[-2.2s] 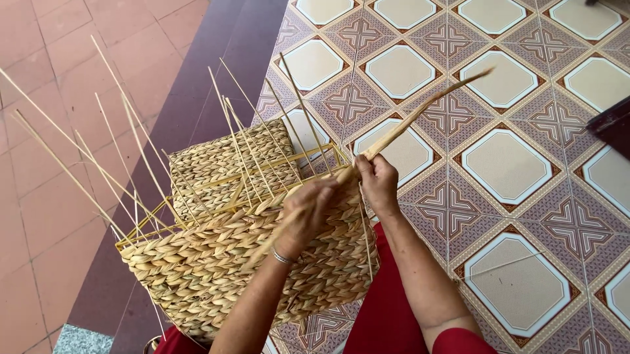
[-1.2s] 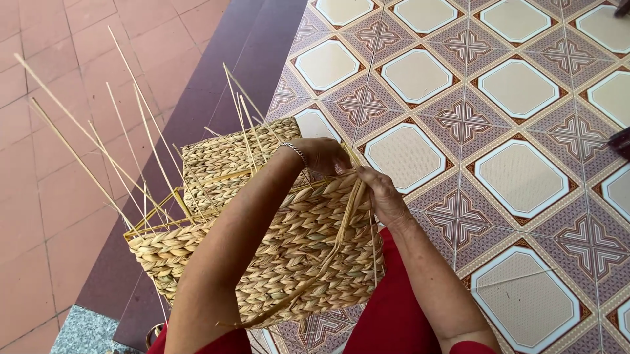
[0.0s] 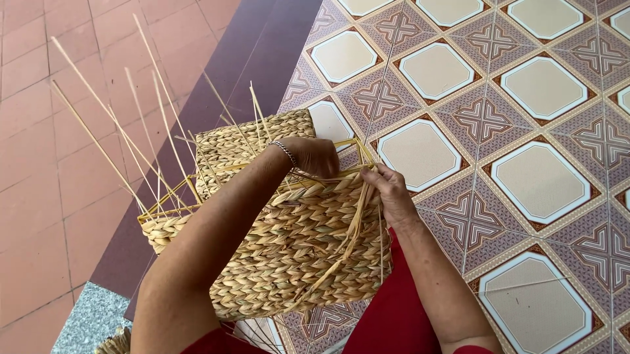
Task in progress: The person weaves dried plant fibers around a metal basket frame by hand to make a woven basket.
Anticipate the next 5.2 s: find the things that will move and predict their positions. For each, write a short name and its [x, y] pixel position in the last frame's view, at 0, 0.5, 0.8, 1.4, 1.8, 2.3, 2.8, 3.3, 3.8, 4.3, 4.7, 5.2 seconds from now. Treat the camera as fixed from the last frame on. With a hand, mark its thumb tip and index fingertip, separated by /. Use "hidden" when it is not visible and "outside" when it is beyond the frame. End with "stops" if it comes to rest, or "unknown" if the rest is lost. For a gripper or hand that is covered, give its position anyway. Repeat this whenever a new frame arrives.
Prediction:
partly woven basket on yellow metal frame: [271, 241] [269, 240] [267, 241] [262, 231] stops
tapered dried fiber strand: [345, 251] [344, 248] [342, 245] [333, 241] [336, 242] [340, 242] [344, 240] [345, 242] [345, 244] [342, 182] [294, 206] [316, 170]
dried fiber strand with knobbed end: hidden hidden hidden [330, 89] [341, 87] [371, 90] [328, 136] [344, 242] [299, 193] [316, 199] [331, 204] [349, 211]
left hand: [332, 179]/[320, 179] [339, 178]/[323, 179] [340, 159]/[334, 160] [390, 142]/[379, 139] [365, 149]/[369, 143] [359, 152]/[354, 156] [363, 160]/[364, 149] [370, 216]/[371, 201] [291, 192]/[309, 204] [317, 171]/[329, 167] [346, 173]/[351, 172] [307, 189]/[317, 162]
right hand: [365, 175]/[365, 171] [362, 174]/[361, 177] [358, 176]/[361, 181] [355, 170]/[358, 171] [361, 154]/[364, 148] [369, 156]/[368, 154] [372, 165]/[369, 157] [360, 157]/[359, 156] [373, 180]/[362, 173] [367, 160]/[366, 155] [366, 164]/[361, 155] [355, 173]/[354, 170]

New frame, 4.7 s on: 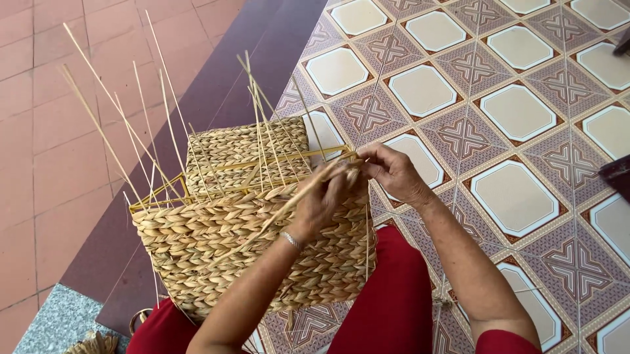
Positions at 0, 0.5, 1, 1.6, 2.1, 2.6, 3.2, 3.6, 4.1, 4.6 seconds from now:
tapered dried fiber strand: [290, 205] [313, 171] [317, 202] [283, 211] [293, 231] [302, 252] hidden hidden hidden hidden
dried fiber strand with knobbed end: [326, 204] [343, 211] [341, 211] [348, 187] [301, 176] [294, 178] [298, 195] [308, 233] [246, 114] [323, 220]
left hand: [341, 174]/[346, 174] [303, 189]/[314, 164] [287, 230]/[287, 225] [331, 225]/[349, 205] [336, 160]/[328, 151] [305, 190]/[308, 167] [316, 217]/[337, 197] [314, 188]/[319, 182] [312, 158]/[317, 159] [309, 194]/[307, 166]
right hand: [361, 167]/[357, 159] [350, 176]/[349, 172] [346, 159]/[353, 157] [354, 172]/[342, 165] [348, 167]/[339, 159] [337, 174]/[340, 172] [337, 155]/[332, 151] [341, 178]/[329, 174] [337, 174]/[331, 168] [332, 178]/[332, 175]

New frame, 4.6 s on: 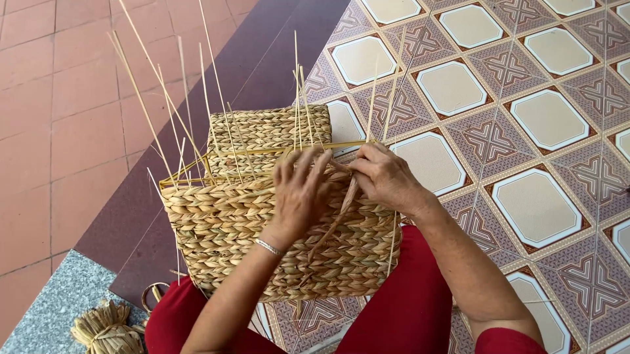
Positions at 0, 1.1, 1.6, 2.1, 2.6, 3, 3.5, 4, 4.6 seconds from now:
dried fiber strand with knobbed end: [340, 216] [310, 174] [327, 162] [333, 184] [318, 171] [327, 183] [321, 181] [294, 154] [342, 216]
left hand: [330, 189]/[331, 161] [321, 172]/[320, 157] [329, 163]/[326, 161] [341, 196]/[345, 192] [301, 185]/[303, 169] [316, 195]/[312, 192] [304, 206]/[308, 196] [311, 194]/[320, 181] [321, 199]/[331, 195]
right hand: [352, 174]/[352, 172] [346, 176]/[341, 167] [353, 168]/[348, 162] [341, 169]/[340, 164] [343, 167]/[347, 169] [342, 163]/[347, 165] [345, 174]/[330, 170] [336, 174]/[336, 168] [332, 173]/[333, 171]

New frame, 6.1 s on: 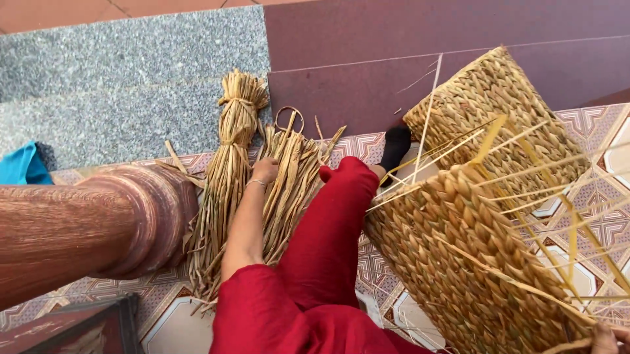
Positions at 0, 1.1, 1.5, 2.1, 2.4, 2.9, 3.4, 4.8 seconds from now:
partly woven basket on yellow metal frame: [482, 256] [515, 264] [534, 266] [532, 265] [530, 266] [530, 266] [534, 271] [483, 253]
long dried fiber strand: hidden [458, 202] [487, 220] [489, 207] [486, 215] [469, 216] [445, 235] [455, 255]
left hand: [281, 161]/[282, 159] [508, 240]/[541, 239] [548, 259]/[587, 264] [586, 289]/[591, 284] [554, 291]/[597, 293] [571, 263]/[597, 258] [585, 269]/[578, 272] [275, 149]/[277, 147]
right hand: [593, 311]/[596, 314] [606, 297]/[619, 300] [599, 300]/[611, 303] [599, 305]/[606, 307] [611, 286]/[629, 289] [598, 288]/[603, 279] [604, 285]/[611, 281] [588, 295]/[590, 297]

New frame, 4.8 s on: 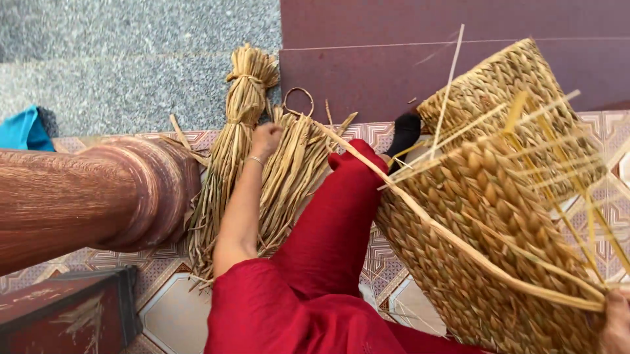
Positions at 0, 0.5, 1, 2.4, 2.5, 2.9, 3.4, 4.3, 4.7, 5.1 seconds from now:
partly woven basket on yellow metal frame: [492, 246] [495, 244] [498, 241] [500, 239] [501, 239] [536, 289] [575, 294] [566, 298] [568, 297] [551, 291]
long dried fiber strand: [463, 246] [465, 249] [468, 251] [465, 249] [465, 249] [481, 270] [463, 250] [460, 256] [500, 227] [494, 228]
long dried fiber strand: hidden hidden hidden [280, 137] [283, 131] [403, 187] [538, 217] [522, 233] [516, 234] [541, 159]
left hand: [282, 128]/[285, 126] [299, 158]/[297, 156] [295, 160]/[286, 156] [284, 148]/[282, 141] [283, 147]/[283, 135] [430, 202]/[453, 191] [604, 289]/outside [581, 315]/[606, 300] [543, 273]/[584, 279] [600, 286]/[629, 277]

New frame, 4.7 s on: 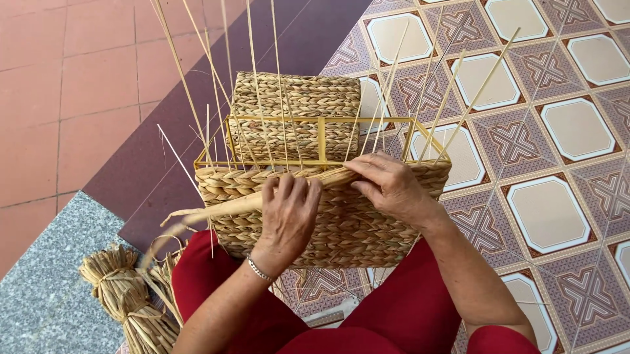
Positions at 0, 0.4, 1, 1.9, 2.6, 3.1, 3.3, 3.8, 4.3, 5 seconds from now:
partly woven basket on yellow metal frame: [322, 197] [322, 200] [325, 197] [327, 196] [330, 197] [328, 196] [331, 194] [333, 197] stops
long dried fiber strand: [236, 209] [248, 208] [257, 259] [250, 249] [232, 191] [336, 248] [335, 249] [316, 240] [318, 240] [355, 228]
long dried fiber strand: [251, 202] [213, 156] [241, 165] [255, 204] [248, 215] [245, 227] [247, 229] [268, 229] [276, 223] [283, 215]
left hand: [304, 197]/[316, 179] [335, 170]/[336, 151] [324, 200]/[333, 184] [310, 229]/[300, 210] [137, 180]/[133, 180] [332, 198]/[340, 178] [337, 202]/[339, 189] [333, 152]/[327, 157] [336, 176]/[340, 173] [349, 147]/[349, 128]
right hand: [353, 181]/[346, 168] [356, 175]/[351, 166] [346, 169]/[344, 165] [342, 155]/[340, 158] [347, 183]/[339, 177] [346, 186]/[345, 172] [349, 184]/[339, 167] [351, 184]/[340, 172] [357, 182]/[341, 170] [349, 192]/[355, 189]

